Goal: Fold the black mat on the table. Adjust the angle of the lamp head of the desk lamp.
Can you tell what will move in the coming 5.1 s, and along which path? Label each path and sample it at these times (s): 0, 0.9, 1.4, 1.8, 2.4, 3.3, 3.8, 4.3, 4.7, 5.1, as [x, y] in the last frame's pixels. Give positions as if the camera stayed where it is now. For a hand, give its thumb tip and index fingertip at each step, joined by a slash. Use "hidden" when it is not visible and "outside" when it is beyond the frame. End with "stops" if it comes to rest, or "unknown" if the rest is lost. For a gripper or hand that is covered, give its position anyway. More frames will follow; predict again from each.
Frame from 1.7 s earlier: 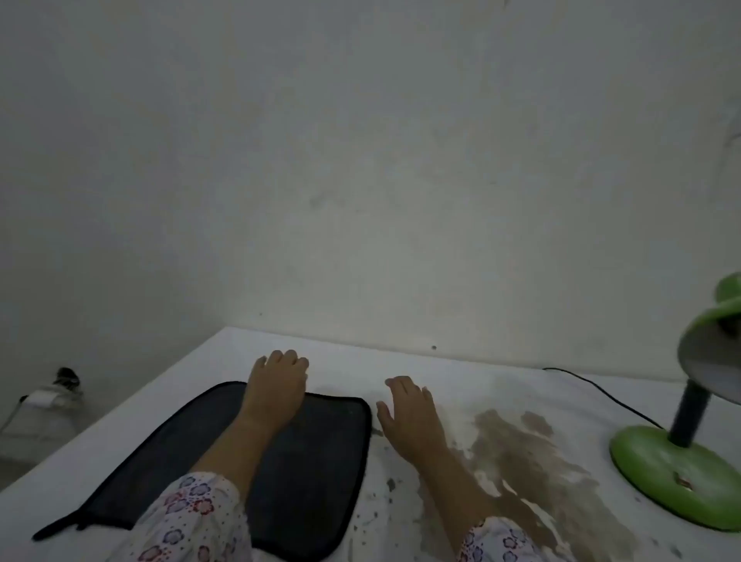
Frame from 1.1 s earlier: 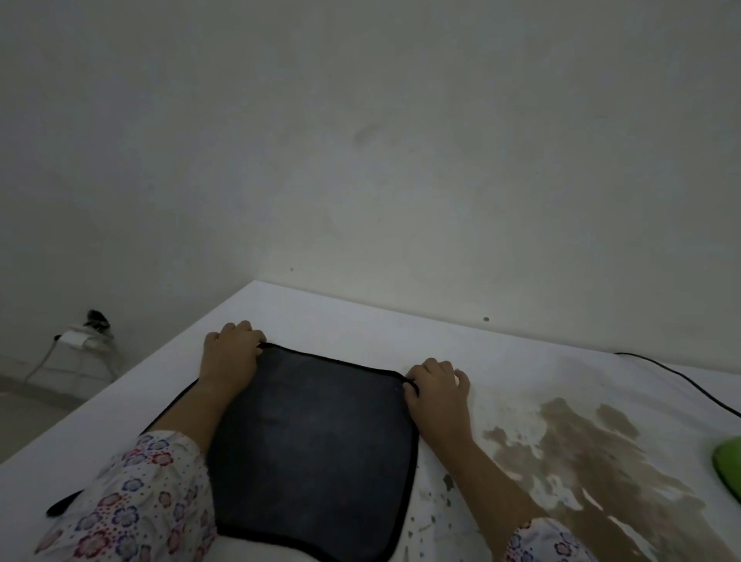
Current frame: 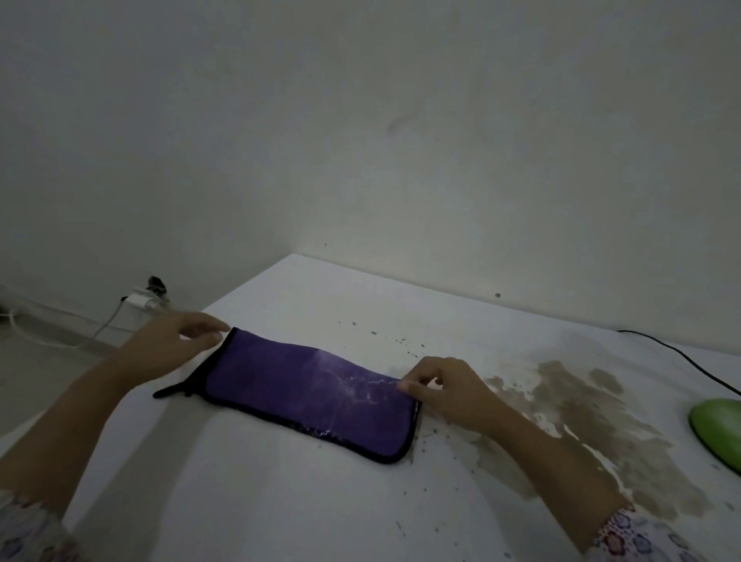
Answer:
purple and black cloth: [310, 392] [308, 388] [348, 399] [362, 399] [364, 411] [355, 407] [381, 395] stops
green desk lamp: [718, 429] [718, 429] [718, 429] [718, 429] [718, 429] [718, 429] [718, 429] outside outside outside
left hand: [220, 334]/[230, 331] [243, 315]/[239, 316] [346, 288]/[350, 294] [339, 328]/[353, 332] [347, 362]/[325, 371] [334, 389]/[340, 371] [558, 313]/[562, 307] outside outside [673, 189]/[698, 168]
right hand: [398, 383]/[399, 391] [368, 450]/[363, 427] [372, 288]/[343, 327] [393, 353]/[384, 342] [412, 379]/[413, 357] [371, 365]/[375, 345] [686, 418]/[693, 392] outside outside [692, 330]/[724, 287]

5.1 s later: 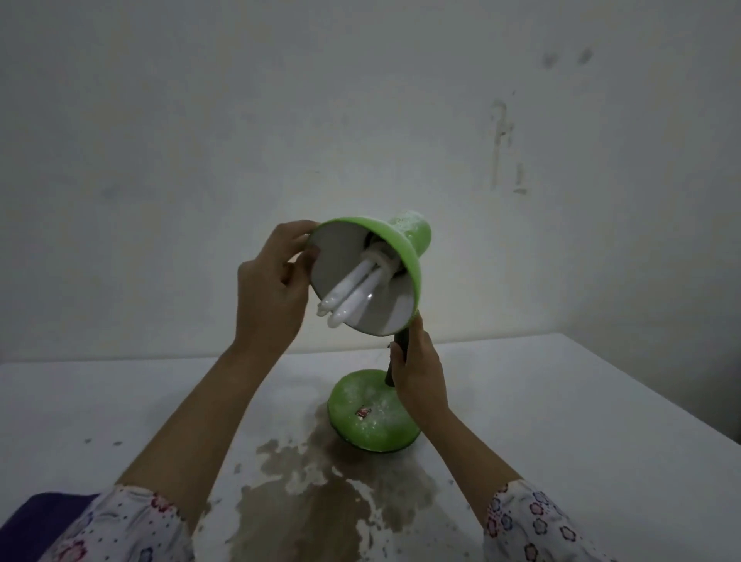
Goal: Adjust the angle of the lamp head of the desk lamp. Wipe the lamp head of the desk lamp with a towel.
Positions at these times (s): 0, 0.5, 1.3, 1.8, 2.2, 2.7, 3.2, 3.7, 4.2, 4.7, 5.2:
purple and black cloth: [41, 525] [41, 525] [41, 525] [41, 525] outside hidden hidden outside [137, 417] hidden outside
green desk lamp: [382, 319] [257, 338] [252, 351] [240, 342] [240, 342] [240, 342] [240, 342] [240, 342] [240, 342] [202, 321] [212, 325]
left hand: [307, 245]/[316, 228] [197, 273]/[203, 248] [164, 300]/[172, 261] [110, 418]/[123, 395] [42, 504]/[7, 528] [62, 472]/[49, 486] [247, 480]/[258, 429] [282, 416]/[285, 410] [194, 359]/[134, 223] [200, 363]/[158, 253] [202, 369]/[162, 257]
right hand: [395, 344]/[404, 304] [333, 373]/[343, 324] [317, 395]/[330, 344] [223, 449]/[215, 446] [123, 510]/[141, 483] [80, 509]/[73, 504] [275, 470]/[264, 489] [380, 416]/[355, 410] [305, 295]/[308, 283] [202, 345]/[222, 294] [244, 330]/[258, 285]

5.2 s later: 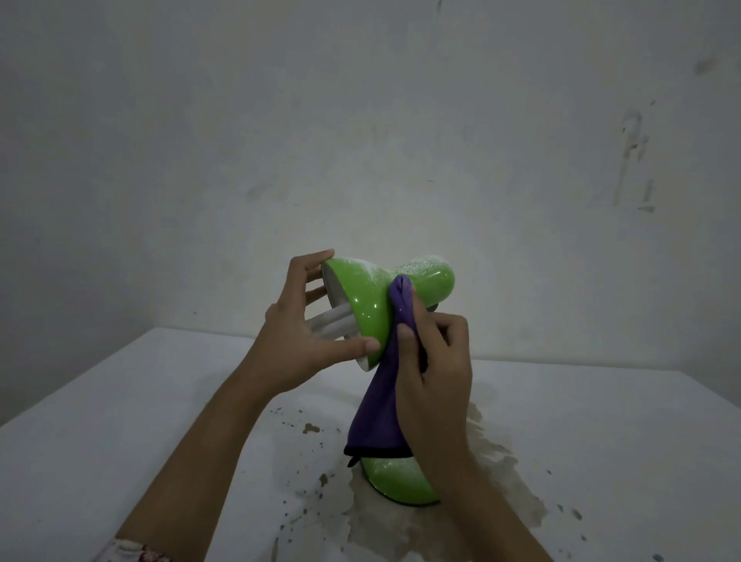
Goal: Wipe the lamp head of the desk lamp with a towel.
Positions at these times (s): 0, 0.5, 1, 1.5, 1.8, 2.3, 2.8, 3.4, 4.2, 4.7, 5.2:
purple and black cloth: [383, 382] [375, 370] hidden hidden [369, 399] hidden hidden hidden [418, 371] [438, 359] [422, 372]
left hand: [378, 352]/[341, 252] [378, 352]/[339, 250] [377, 357]/[337, 255] [381, 360]/[341, 256] [374, 349]/[337, 253] [327, 287]/[338, 253] [349, 314]/[333, 258] [379, 361]/[331, 261] stops
right hand: [406, 323]/[418, 284] [399, 317]/[408, 282] [394, 316]/[387, 282] [390, 318]/[376, 285] [400, 296]/[382, 274] [397, 292]/[377, 278] [399, 350]/[397, 307] [400, 345]/[399, 307] [432, 324]/[429, 296] [456, 311]/[455, 280] [431, 317]/[436, 285]

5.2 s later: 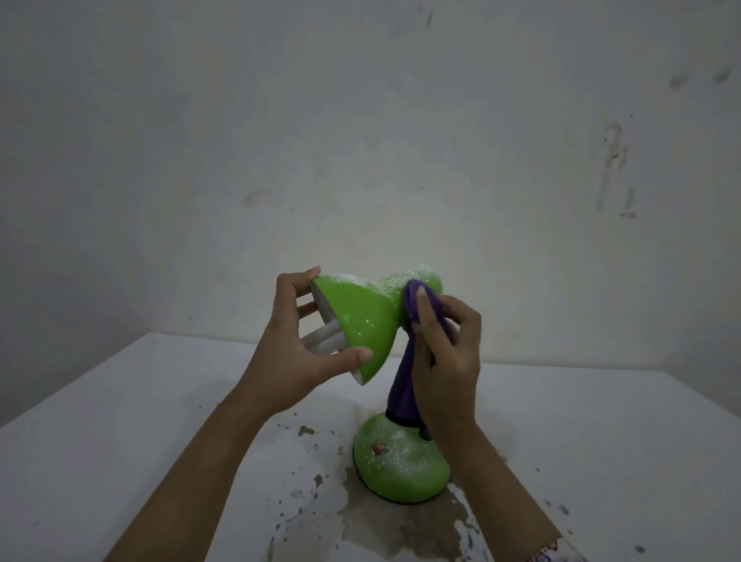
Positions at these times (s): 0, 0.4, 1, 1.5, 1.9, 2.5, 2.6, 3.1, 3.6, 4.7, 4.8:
purple and black cloth: [409, 362] [422, 353] [404, 372] [407, 378] [382, 379] [404, 370] [403, 369] [431, 347] [442, 345] [443, 368] [439, 370]
left hand: [369, 358]/[327, 270] [370, 356]/[326, 269] [364, 356]/[322, 272] [373, 376]/[321, 271] [376, 376]/[324, 271] [374, 370]/[326, 270] [375, 369]/[327, 270] [380, 369]/[330, 267] stops
right hand: [421, 319]/[427, 288] [443, 313]/[448, 282] [422, 330]/[410, 300] [427, 335]/[418, 304] [399, 340]/[404, 302] [431, 330]/[434, 299] [430, 323]/[429, 291] [458, 299]/[443, 266] [465, 296]/[444, 265] [444, 295]/[417, 277] [450, 302]/[429, 280]

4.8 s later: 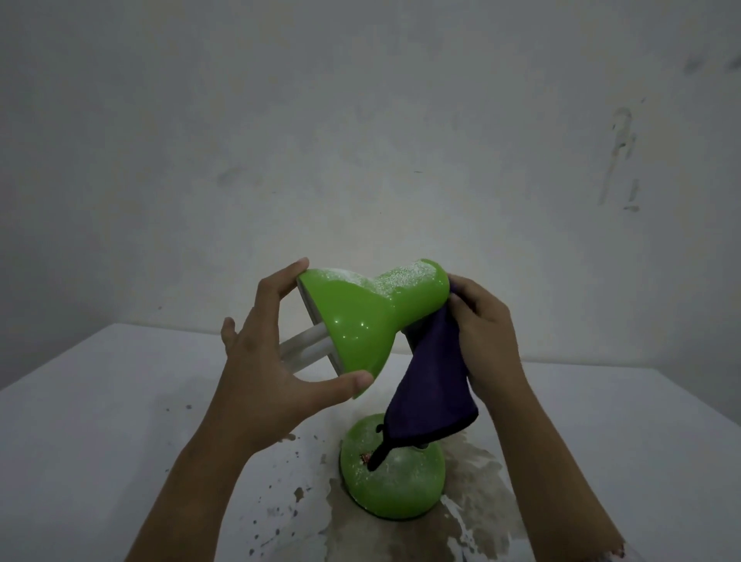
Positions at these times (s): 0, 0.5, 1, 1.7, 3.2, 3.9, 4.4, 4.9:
purple and black cloth: [437, 377] [419, 361] [424, 347] [419, 355] [396, 374] [413, 377] [390, 389] [405, 364]
right hand: [450, 300]/[428, 275] [443, 317]/[453, 265] [446, 286]/[434, 251] [450, 273]/[436, 250] [413, 317]/[404, 288] [431, 326]/[426, 296] [412, 332]/[406, 302] [431, 303]/[428, 275]

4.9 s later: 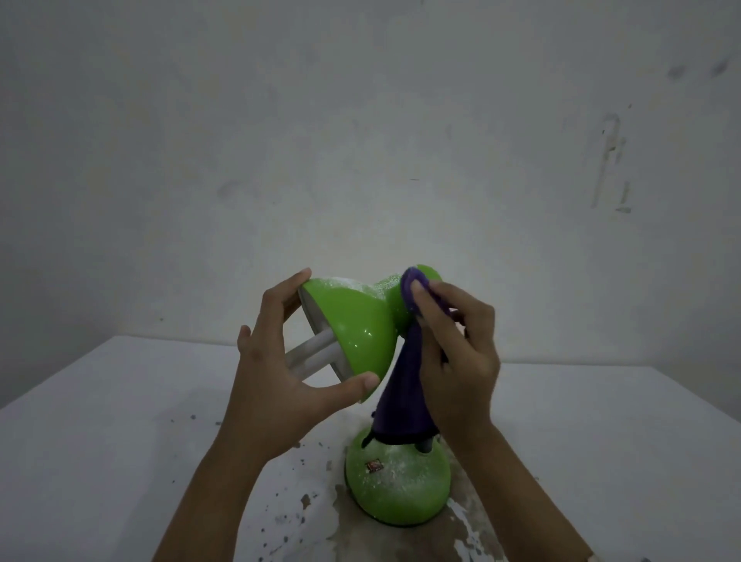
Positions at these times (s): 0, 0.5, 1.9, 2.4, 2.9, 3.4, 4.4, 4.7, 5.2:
purple and black cloth: [409, 369] [400, 402] [423, 366] [429, 352] [400, 366] [455, 365] [454, 350] [426, 363] [434, 356]
right hand: [432, 308]/[428, 281] [414, 358]/[407, 330] [448, 309]/[441, 279] [458, 299]/[456, 261] [414, 327]/[425, 284] [430, 300]/[393, 281] [463, 290]/[432, 260] [429, 315]/[400, 283] [462, 284]/[440, 256]

